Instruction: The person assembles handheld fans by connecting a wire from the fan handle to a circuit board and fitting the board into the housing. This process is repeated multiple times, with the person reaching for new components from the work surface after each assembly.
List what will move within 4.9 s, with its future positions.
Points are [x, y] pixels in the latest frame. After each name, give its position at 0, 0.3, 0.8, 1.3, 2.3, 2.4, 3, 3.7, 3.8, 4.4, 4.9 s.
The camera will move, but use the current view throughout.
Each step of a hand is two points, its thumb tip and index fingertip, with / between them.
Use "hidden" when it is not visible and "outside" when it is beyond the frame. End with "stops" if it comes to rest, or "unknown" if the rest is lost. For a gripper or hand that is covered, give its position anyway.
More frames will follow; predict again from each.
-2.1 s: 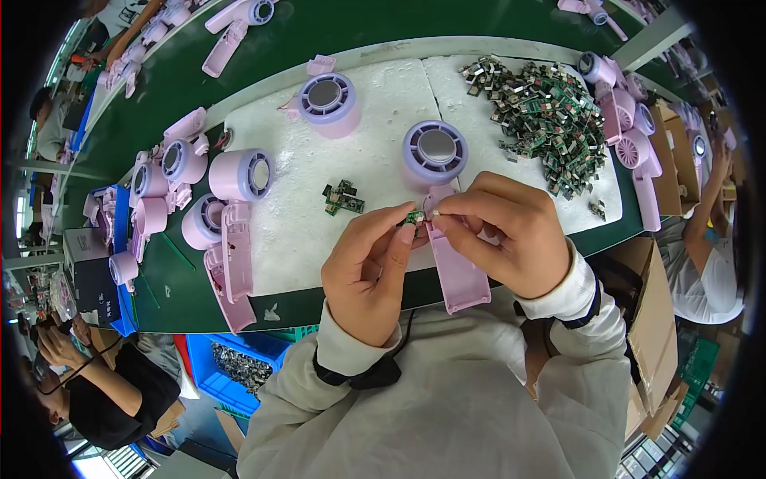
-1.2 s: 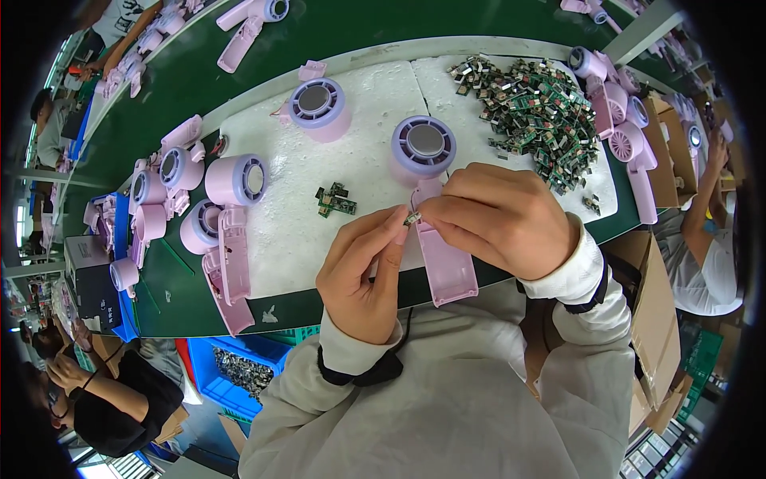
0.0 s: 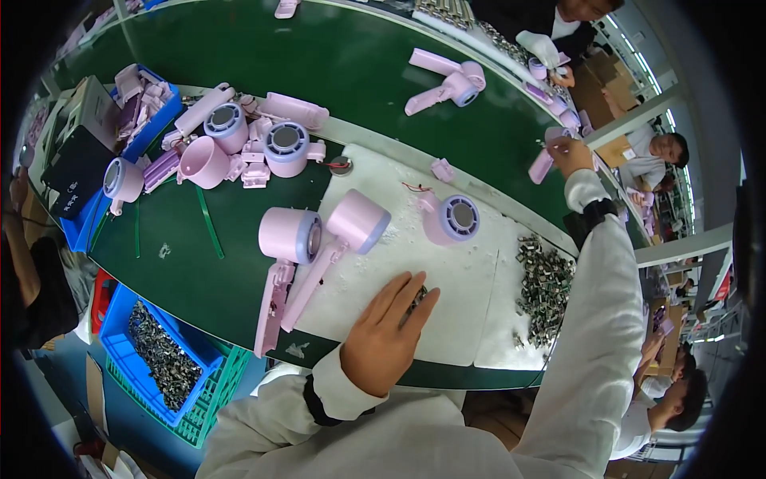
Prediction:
pink handheld fan: [547, 156] [536, 114] [536, 114] hidden hidden hidden hidden hidden hidden hidden hidden
pink handheld fan: [446, 91] [462, 91] [554, 249] [487, 324] [486, 326] [485, 325] [494, 333] [495, 341] [497, 339] [505, 340] [505, 345]
small green circuit board: hidden [404, 291] [401, 308] [434, 331] [434, 313] [435, 313] [447, 322] [473, 337] [474, 331] [458, 325] [461, 331]
left hand: [412, 322]/[432, 297] [407, 315]/[420, 284] [405, 329]/[420, 306] [419, 334]/[431, 313] [424, 324]/[435, 297] [426, 323]/[438, 296] [433, 332]/[450, 309] [446, 343]/[473, 331] [449, 343]/[474, 329] [444, 337]/[458, 312] [445, 340]/[461, 321]
right hand: [550, 149]/[553, 140] [462, 108]/[472, 81] [563, 250]/[573, 196] [467, 346]/[470, 319] [456, 328]/[459, 317] [456, 328]/[459, 317] [458, 335]/[468, 324] [460, 348]/[472, 339] [461, 347]/[472, 336] [467, 344]/[471, 332] [474, 341]/[481, 334]

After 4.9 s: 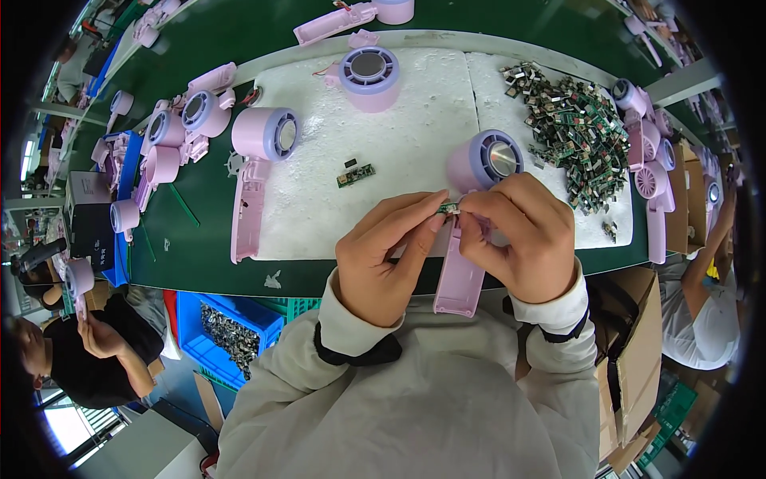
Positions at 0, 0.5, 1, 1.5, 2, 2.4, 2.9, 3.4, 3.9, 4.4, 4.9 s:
pink handheld fan: [472, 210] [461, 208] [466, 211] [538, 153] [568, 18] [582, 6] outside outside outside outside hidden
pink handheld fan: [79, 287] [79, 287] [79, 287] [79, 287] [158, 229] [139, 225] [383, 218] [425, 186] [422, 257] [425, 222] [427, 172]
pink and purple fan head: [370, 78] [370, 78] [370, 78] [370, 78] [370, 78] [370, 78] [370, 78] [370, 78] [183, 238] [152, 223] [152, 223]
left hand: [432, 227]/[441, 196] [433, 232]/[447, 202] [466, 230]/[460, 187] [378, 233]/[374, 205] [193, 232]/[182, 226] [212, 228]/[243, 233] [410, 248]/[418, 270] [430, 207]/[440, 218] [437, 237]/[421, 215] [422, 236]/[412, 224] [351, 196]/[340, 173]
right hand: [476, 219]/[475, 205] [480, 214]/[477, 203] [491, 200]/[496, 201] [566, 123]/[562, 113] outside outside outside [386, 98]/[363, 57] [199, 248]/[173, 239] [196, 358]/[166, 347] [479, 241]/[463, 215]

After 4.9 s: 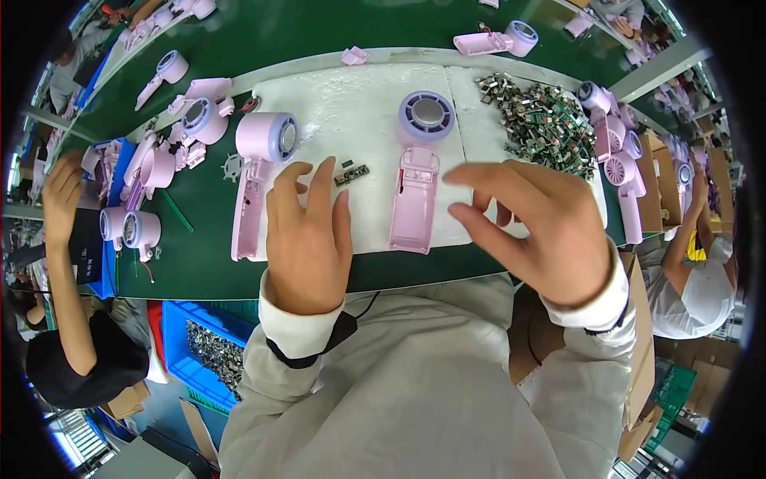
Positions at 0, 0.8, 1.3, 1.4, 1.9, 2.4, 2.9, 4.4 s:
pink handheld fan: [420, 162] [412, 167] [411, 163] [413, 162] [414, 173] [419, 177] [416, 176] [424, 178]
small green circuit board: [352, 175] [359, 190] [362, 190] [370, 195] [379, 194] [386, 195] [393, 190] [396, 198]
left hand: [344, 198]/[334, 176] [341, 214]/[341, 186] [359, 213]/[351, 182] [364, 210]/[356, 179] [373, 211]/[375, 178] [376, 215]/[381, 181] [377, 216]/[380, 180] [387, 217]/[392, 185]
right hand: [468, 220]/[454, 193] [404, 189]/[393, 178] [400, 190]/[396, 178] [405, 191]/[399, 178] [407, 204]/[405, 187] [412, 207]/[409, 192] [413, 208]/[409, 191] [418, 203]/[418, 187]

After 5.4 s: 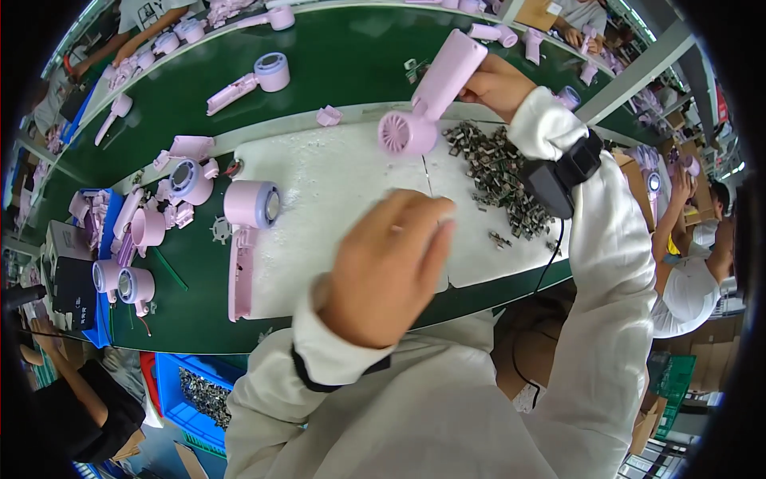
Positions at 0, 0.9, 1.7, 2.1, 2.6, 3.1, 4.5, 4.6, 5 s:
pink handheld fan: [427, 103] hidden [513, 70] stops
pink handheld fan: [254, 81] [272, 69] [401, 238] [400, 239] [401, 237] [404, 238] [405, 238] [408, 238] [420, 239]
small green circuit board: hidden [385, 265] [370, 283] [387, 310] [354, 262] [371, 268] [356, 267] [352, 269] [363, 256]
left hand: [437, 241]/[450, 212] [378, 285]/[390, 258] [369, 303]/[369, 276] [383, 321]/[395, 292] [365, 276]/[357, 248] [369, 272]/[375, 253] [366, 267]/[361, 252] [362, 272]/[354, 253] [364, 273]/[363, 236]
right hand: [438, 81]/[432, 80] [301, 71]/[308, 40] [429, 277]/[393, 248] [400, 270]/[388, 253] [390, 259]/[390, 247] [398, 256]/[392, 238] [386, 266]/[382, 249] [387, 267]/[385, 251] [398, 262]/[395, 251]

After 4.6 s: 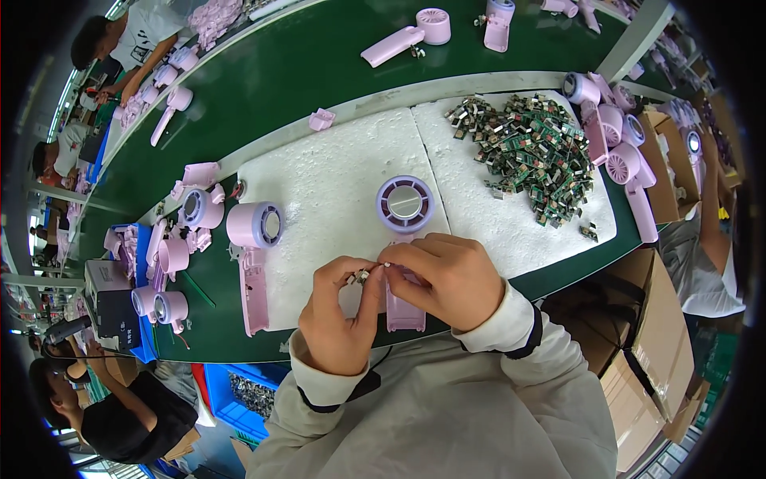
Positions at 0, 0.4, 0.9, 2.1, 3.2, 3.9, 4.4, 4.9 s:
pink handheld fan: [405, 244] [411, 249] [412, 258] [409, 255] [413, 250] [414, 61] [499, 32] [499, 32]
small green circuit board: [358, 277] [366, 264] [382, 274] [385, 273] [397, 274] [401, 38] hidden hidden
left hand: [371, 278]/[357, 262] [369, 281]/[363, 243] [372, 287]/[374, 256] [379, 284]/[383, 257] [386, 293]/[386, 270] [468, 239]/[473, 212] [463, 241]/[472, 225] [365, 306]/[367, 289]
right hand: [396, 271]/[389, 256] [403, 268]/[397, 257] [405, 277]/[398, 264] [415, 287]/[404, 277] [409, 286]/[408, 273] [419, 38]/[416, 41] [338, 106]/[344, 99] [286, 233]/[263, 181]

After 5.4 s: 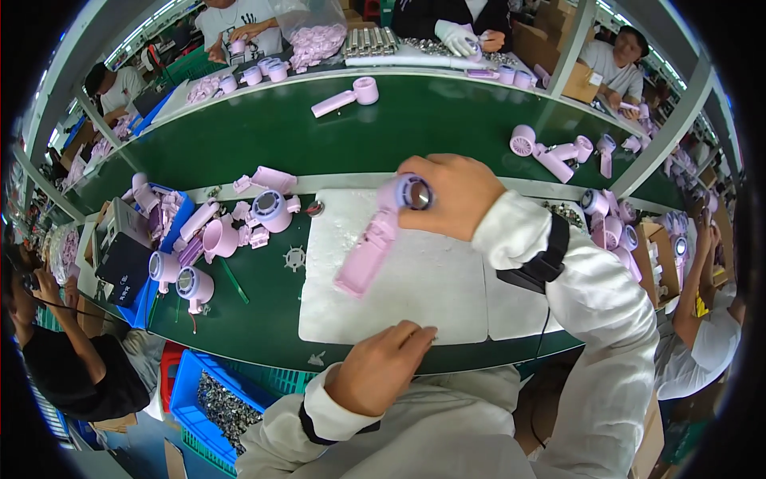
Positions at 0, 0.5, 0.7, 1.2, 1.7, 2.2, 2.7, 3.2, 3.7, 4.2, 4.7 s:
pink handheld fan: [385, 223] [451, 272] [449, 278] [456, 296] [458, 297] [460, 301] [456, 311] [453, 307] [459, 300] stops
small green circuit board: hidden [458, 349] [451, 352] [444, 361] [414, 309] [426, 317] [428, 331] [417, 316] [419, 316] [426, 318] [429, 319]
left hand: [420, 353]/[428, 336] [456, 358]/[463, 341] [452, 363]/[460, 346] [449, 380]/[456, 353] [408, 319]/[412, 294] [410, 326]/[423, 305] [414, 339]/[429, 321] [412, 324]/[418, 303] [413, 323]/[418, 302] [415, 328]/[419, 305] [416, 333]/[423, 312]
right hand: [403, 221]/[405, 183] [447, 305]/[441, 287] [444, 309]/[436, 301] [442, 314]/[445, 305] [441, 318]/[440, 308] [445, 324]/[442, 314] [445, 335]/[441, 324] [449, 344]/[437, 334] [444, 316]/[441, 301] [449, 322]/[444, 298] [443, 332]/[451, 320]

